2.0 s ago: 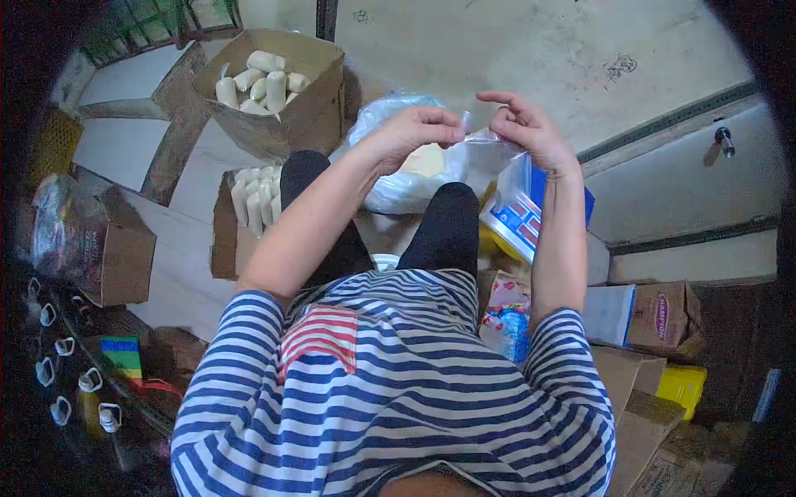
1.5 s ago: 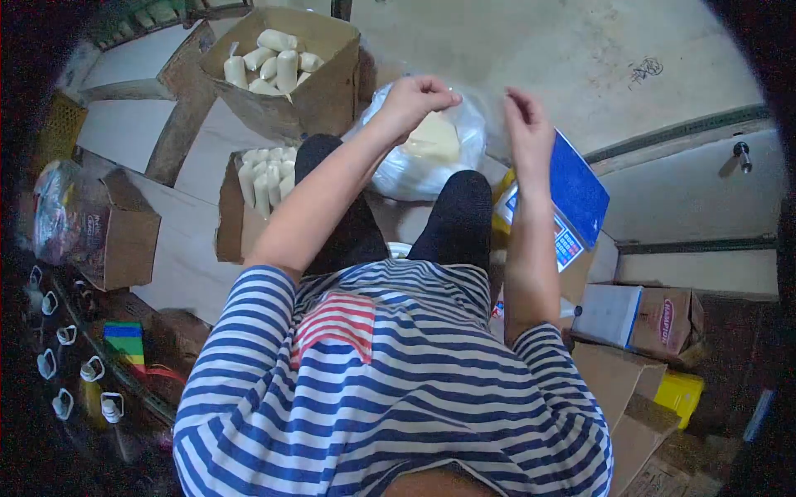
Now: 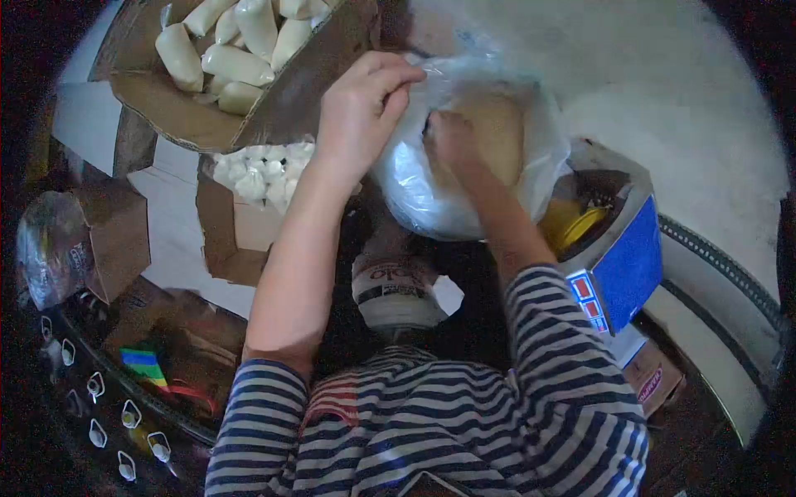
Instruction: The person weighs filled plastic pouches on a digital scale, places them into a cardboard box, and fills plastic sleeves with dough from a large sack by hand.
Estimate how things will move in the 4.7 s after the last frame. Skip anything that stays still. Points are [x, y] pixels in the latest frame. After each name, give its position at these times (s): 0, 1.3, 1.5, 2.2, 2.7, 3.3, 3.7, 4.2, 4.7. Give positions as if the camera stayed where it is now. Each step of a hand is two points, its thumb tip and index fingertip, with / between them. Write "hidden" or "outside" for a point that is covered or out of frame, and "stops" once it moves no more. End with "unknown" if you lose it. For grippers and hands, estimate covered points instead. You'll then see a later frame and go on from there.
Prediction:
clear plastic sleeve pouch: [425, 82] [464, 77] [460, 74] [473, 102] [492, 141] [495, 152] [500, 151] [507, 144] [504, 138]
cut plastic bottle scoop with black cap: [438, 134] [464, 153] [452, 146] [462, 160] [533, 169] [538, 162] [543, 161] [575, 154] [596, 157]
left hand: [402, 88]/[419, 73] [431, 84]/[451, 60] [429, 80]/[446, 55] [448, 102]/[470, 82] [476, 145]/[496, 125] [495, 158]/[525, 126] [499, 151]/[521, 123] [509, 149]/[529, 107] [489, 140]/[510, 109]
right hand: [439, 133]/[439, 115] [471, 162]/[475, 140] [465, 155]/[467, 133] [477, 180]/[478, 148] [542, 199]/[560, 168] [548, 185]/[562, 154] [559, 175]/[560, 149] [573, 156]/[562, 133] [590, 169]/[591, 133]

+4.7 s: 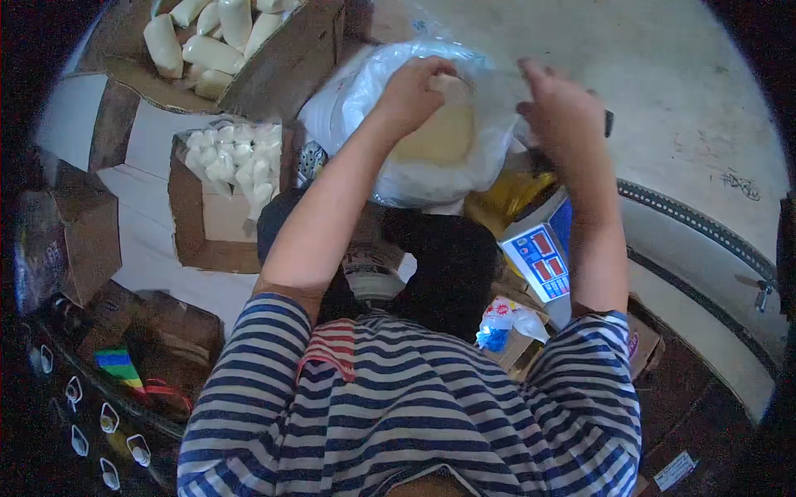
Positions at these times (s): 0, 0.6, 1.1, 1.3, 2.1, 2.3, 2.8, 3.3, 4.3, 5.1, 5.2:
clear plastic sleeve pouch: [448, 94] [408, 80] [422, 78] [431, 81] [451, 101] [455, 102] [458, 95] [426, 59] [453, 90] [446, 97] [445, 99]
cut plastic bottle scoop with black cap: [529, 99] [441, 138] [410, 137] [453, 128] [495, 105] [505, 103] [522, 100] [423, 124] [524, 87] hidden hidden
left hand: [435, 96]/[452, 71] [393, 80]/[409, 66] [408, 80]/[421, 63] [414, 83]/[429, 66] [445, 103]/[459, 77] [449, 103]/[463, 78] [443, 101]/[455, 76] [416, 68]/[425, 44] [442, 92]/[453, 66] [431, 98]/[443, 80] [432, 101]/[442, 84]
right hand: [524, 110]/[522, 81] [449, 151]/[446, 133] [414, 146]/[411, 122] [465, 142]/[466, 117] [506, 109]/[507, 91] [506, 103]/[504, 88] [521, 110]/[523, 84] [428, 128]/[425, 116] [529, 90]/[521, 66] [489, 140]/[492, 112] [475, 133]/[477, 103]

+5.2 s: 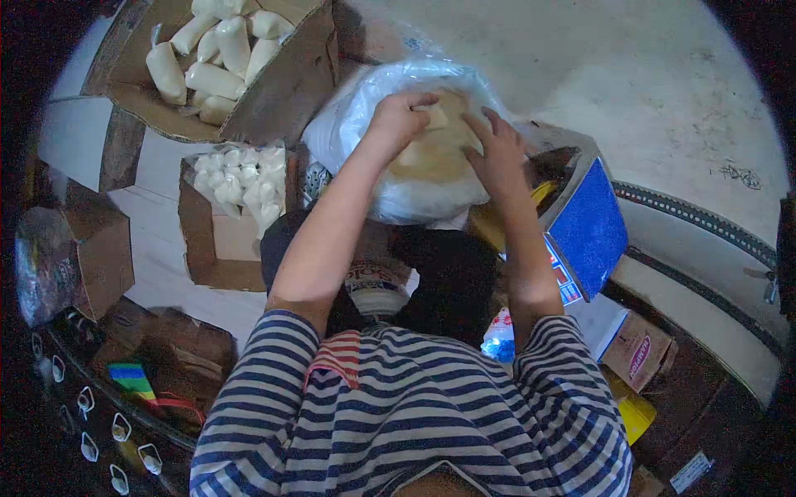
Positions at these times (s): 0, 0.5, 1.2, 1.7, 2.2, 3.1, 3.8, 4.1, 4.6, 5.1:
clear plastic sleeve pouch: [437, 117] [431, 113] [442, 129] [457, 155] [452, 179] [455, 213] [456, 214] [484, 210] [512, 248] [503, 274]
left hand: [424, 119]/[433, 101] [429, 107]/[424, 89] [432, 103]/[423, 104] [446, 124]/[433, 120] [443, 138]/[434, 134] [475, 151]/[468, 129] [477, 167]/[469, 144] [499, 196]/[495, 143] [531, 185]/[515, 164] [521, 201]/[515, 182]
right hand: [468, 148]/[468, 119] [439, 128]/[441, 122] [452, 133]/[450, 128] [475, 155]/[470, 154] [472, 171]/[471, 170] [482, 118]/[484, 110] [489, 143]/[494, 140] [514, 184]/[515, 181] [549, 197]/[547, 188] [538, 244]/[540, 229]

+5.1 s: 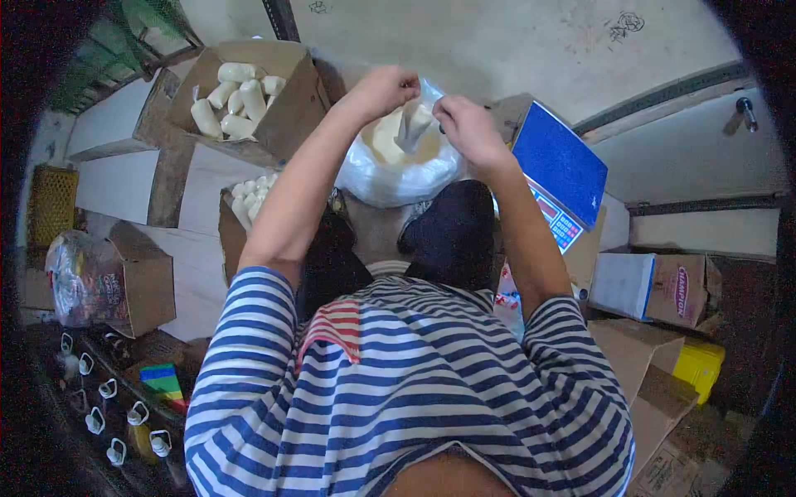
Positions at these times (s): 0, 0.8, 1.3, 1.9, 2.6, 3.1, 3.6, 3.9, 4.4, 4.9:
clear plastic sleeve pouch: [414, 125] [559, 117] [574, 162] [579, 156] [579, 156] [572, 160] [440, 88] [255, 177] [261, 238] [274, 234]
left hand: [416, 93]/[413, 89] [367, 172]/[374, 134] [382, 172]/[386, 135] [402, 111]/[407, 119] [332, 149]/[331, 122] [253, 210]/[241, 194] [303, 126]/[306, 75] [264, 169]/[266, 157] [252, 227]/[255, 228] [262, 224]/[263, 225]
right hand: [440, 112]/[441, 107] [584, 106]/[585, 112] [599, 191]/[597, 199] [482, 118]/[505, 101] [588, 167]/[602, 167] [601, 180]/[604, 182] [488, 45]/[489, 34] [261, 148]/[267, 140] [329, 158]/[324, 142] [430, 149]/[428, 135]

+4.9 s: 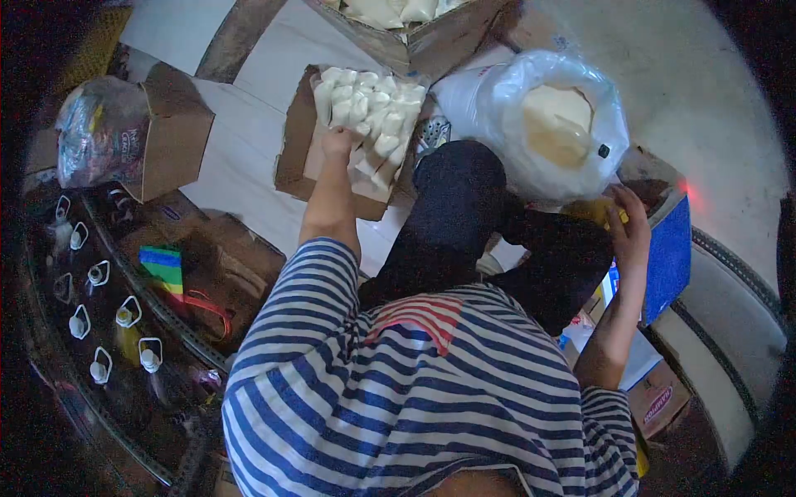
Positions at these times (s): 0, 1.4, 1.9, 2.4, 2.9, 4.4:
clear plastic sleeve: hidden hidden hidden [533, 335] [541, 335] [651, 278]
left hand: [347, 128]/[347, 128] [635, 112]/[637, 81] [541, 200]/[567, 190] [561, 212]/[579, 198] [534, 197]/[550, 177] [666, 262]/[667, 252]
right hand: [612, 211]/[618, 192] [647, 276]/[657, 268] [536, 336]/[538, 335] [537, 341]/[540, 340] [556, 335]/[557, 333] [674, 293]/[703, 246]

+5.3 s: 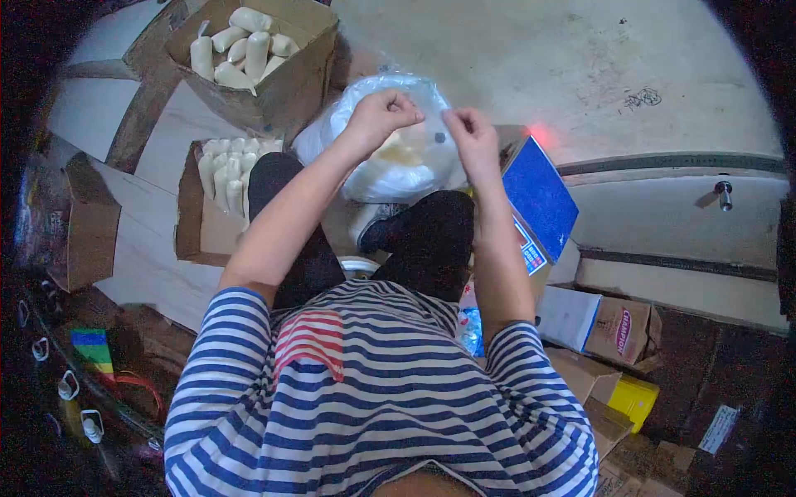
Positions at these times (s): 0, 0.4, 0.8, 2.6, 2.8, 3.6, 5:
clear plastic sleeve: [425, 134] [416, 128] [412, 121] hidden hidden [419, 148] [383, 54]
left hand: [423, 117]/[410, 118] [405, 120]/[393, 116] [410, 118]/[415, 109] [481, 446]/[473, 453] unknown
right hand: [443, 119]/[447, 115] [417, 117]/[421, 119] [422, 97]/[423, 93] [452, 131]/[448, 127] unknown

